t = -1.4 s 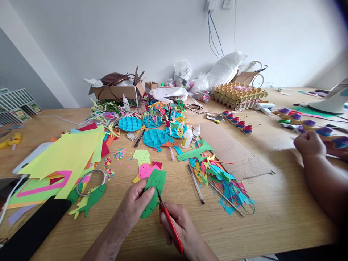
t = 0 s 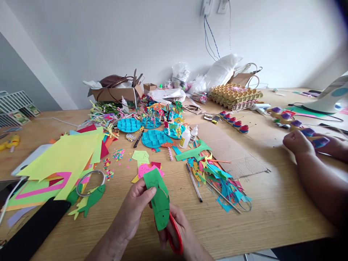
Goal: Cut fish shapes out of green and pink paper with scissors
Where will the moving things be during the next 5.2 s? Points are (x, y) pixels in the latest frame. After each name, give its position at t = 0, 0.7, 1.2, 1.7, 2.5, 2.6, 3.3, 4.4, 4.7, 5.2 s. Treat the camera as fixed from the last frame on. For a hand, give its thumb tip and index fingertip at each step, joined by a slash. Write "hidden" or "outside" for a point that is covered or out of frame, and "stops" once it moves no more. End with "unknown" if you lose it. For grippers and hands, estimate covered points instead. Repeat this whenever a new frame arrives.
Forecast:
green paper with fish outline: (158, 199) (161, 198) (163, 196) (164, 196) (166, 198) (166, 198) (165, 199) (162, 204) (160, 205) (158, 207)
red-handled scissors: (173, 229) (171, 231) (173, 229) (175, 231) (176, 232) (176, 232) (176, 233) (177, 235) (176, 233) (175, 230)
left hand: (159, 187)/(161, 188) (157, 187)/(158, 194) (158, 187)/(161, 194) (159, 188)/(157, 197) (161, 188)/(160, 196) (161, 188)/(160, 197) (159, 187)/(157, 198) (159, 190)/(154, 201) stops
right hand: (163, 208)/(154, 231) (162, 205)/(153, 228) (160, 207)/(154, 225) (162, 211)/(160, 225) (162, 212)/(161, 221) (162, 211)/(161, 220) (162, 213)/(158, 221) (170, 214)/(162, 231) (166, 213)/(155, 231) (159, 212)/(151, 229)

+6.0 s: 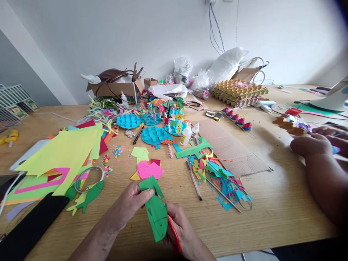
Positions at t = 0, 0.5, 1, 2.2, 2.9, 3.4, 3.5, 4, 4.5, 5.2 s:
green paper with fish outline: (155, 208) (150, 212) hidden (139, 217) (135, 207) (145, 185) (145, 179) (147, 173) (144, 175) (130, 169)
red-handled scissors: (172, 227) (168, 222) (165, 224) (173, 180) (163, 181) (167, 177) (171, 175) (174, 174) (171, 175) (172, 204)
right hand: (158, 212)/(155, 232) (156, 212)/(161, 232) (155, 217)/(162, 233) (159, 186)/(166, 186) (152, 189)/(159, 184) (155, 182)/(162, 179) (158, 177)/(165, 175) (162, 173)/(166, 171) (159, 177)/(164, 175) (161, 192)/(160, 206)

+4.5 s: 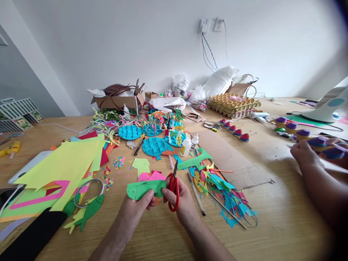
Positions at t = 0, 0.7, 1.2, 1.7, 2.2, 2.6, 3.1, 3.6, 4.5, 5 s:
green paper with fish outline: (146, 188) (133, 182) (133, 185) (143, 185) (148, 184) (149, 186) (152, 187) (153, 187) (151, 189) (151, 189)
red-handled scissors: (173, 188) (175, 219) (163, 230) (166, 223) (169, 220) (170, 220) (172, 221) (174, 224) (177, 229) (176, 228)
left hand: (155, 190)/(155, 201) (140, 183)/(143, 189) (143, 186)/(146, 190) (152, 186)/(155, 187) (158, 185)/(159, 182) (159, 185)/(161, 184) (161, 186)/(163, 186) (163, 188)/(163, 187) (162, 190)/(164, 191) (161, 190)/(162, 190)
right hand: (162, 190)/(166, 188) (164, 205)/(163, 222) (149, 216)/(155, 237) (159, 208)/(156, 227) (165, 206)/(157, 224) (166, 207)/(158, 223) (168, 207)/(160, 225) (170, 210)/(163, 228) (170, 215)/(168, 234) (169, 215)/(169, 234)

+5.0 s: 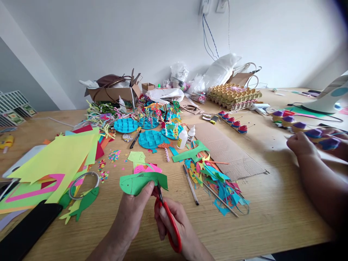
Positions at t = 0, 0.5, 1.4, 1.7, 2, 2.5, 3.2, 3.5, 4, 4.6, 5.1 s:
green paper with fish outline: (143, 181) (145, 182) (144, 180) (144, 180) (145, 180) (146, 181) (145, 181) (145, 181) (146, 181) (137, 190) (128, 194)
red-handled scissors: (167, 217) (169, 217) (171, 219) (171, 219) (172, 220) (173, 221) (172, 221) (172, 221) (172, 218) (166, 222) (156, 223)
left hand: (153, 182)/(155, 181) (156, 182)/(157, 181) (154, 184)/(157, 188) (155, 183)/(158, 189) (155, 184)/(158, 188) (156, 185)/(158, 191) (154, 186)/(158, 191) (154, 186)/(158, 191) (142, 182)/(148, 186) (133, 193)/(140, 196) (129, 193)/(128, 207)
right hand: (160, 205)/(160, 223) (162, 205)/(163, 223) (162, 208)/(167, 226) (162, 210)/(165, 228) (164, 210)/(166, 228) (163, 211)/(166, 228) (162, 211)/(168, 231) (162, 212)/(168, 231) (161, 211)/(172, 228) (156, 216)/(169, 230) (142, 217)/(157, 232)

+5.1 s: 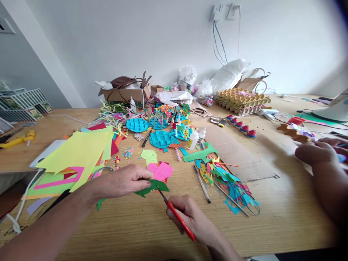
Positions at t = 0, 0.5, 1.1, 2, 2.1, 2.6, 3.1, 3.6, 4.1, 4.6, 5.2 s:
green paper with fish outline: (152, 186) (147, 194) (162, 192) (167, 196) (167, 196) (172, 197) (171, 196) (170, 197) (168, 199) (167, 202) (162, 207)
red-handled scissors: (176, 214) (171, 214) (179, 214) (185, 214) (185, 214) (187, 217) (187, 217) (186, 216) (184, 217) (185, 219) (185, 221)
left hand: (153, 185)/(153, 198) (154, 180)/(152, 192) (168, 178)/(163, 191) (173, 180)/(169, 190) (173, 179)/(170, 189) (174, 181)/(171, 191) (174, 181)/(169, 191) (174, 181)/(168, 193) (174, 182)/(168, 194) (175, 185)/(168, 196) (172, 190)/(167, 201)
right hand: (164, 208)/(177, 223) (162, 204)/(166, 220) (172, 202)/(172, 219) (179, 202)/(173, 220) (179, 202)/(172, 221) (179, 200)/(173, 220) (177, 200)/(174, 218) (177, 203)/(176, 221) (175, 202)/(176, 222) (175, 205)/(177, 223) (177, 210)/(180, 226)

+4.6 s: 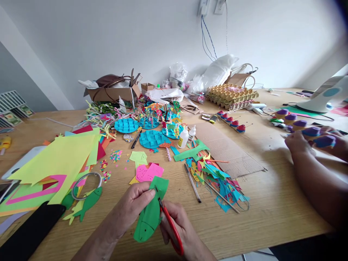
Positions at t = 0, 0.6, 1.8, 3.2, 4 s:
green paper with fish outline: (151, 210) (144, 215) (139, 216) (139, 213) (152, 184)
red-handled scissors: (170, 225) (171, 227) (173, 230) (176, 230) (176, 212)
left hand: (159, 189)/(152, 202) (155, 195)/(150, 208) (155, 203)/(152, 213) (153, 205)/(148, 211) (136, 175)/(147, 191)
right hand: (160, 212)/(163, 229) (161, 216)/(167, 233) (161, 219)/(169, 235) (162, 221)/(176, 236) (168, 200)/(172, 218)

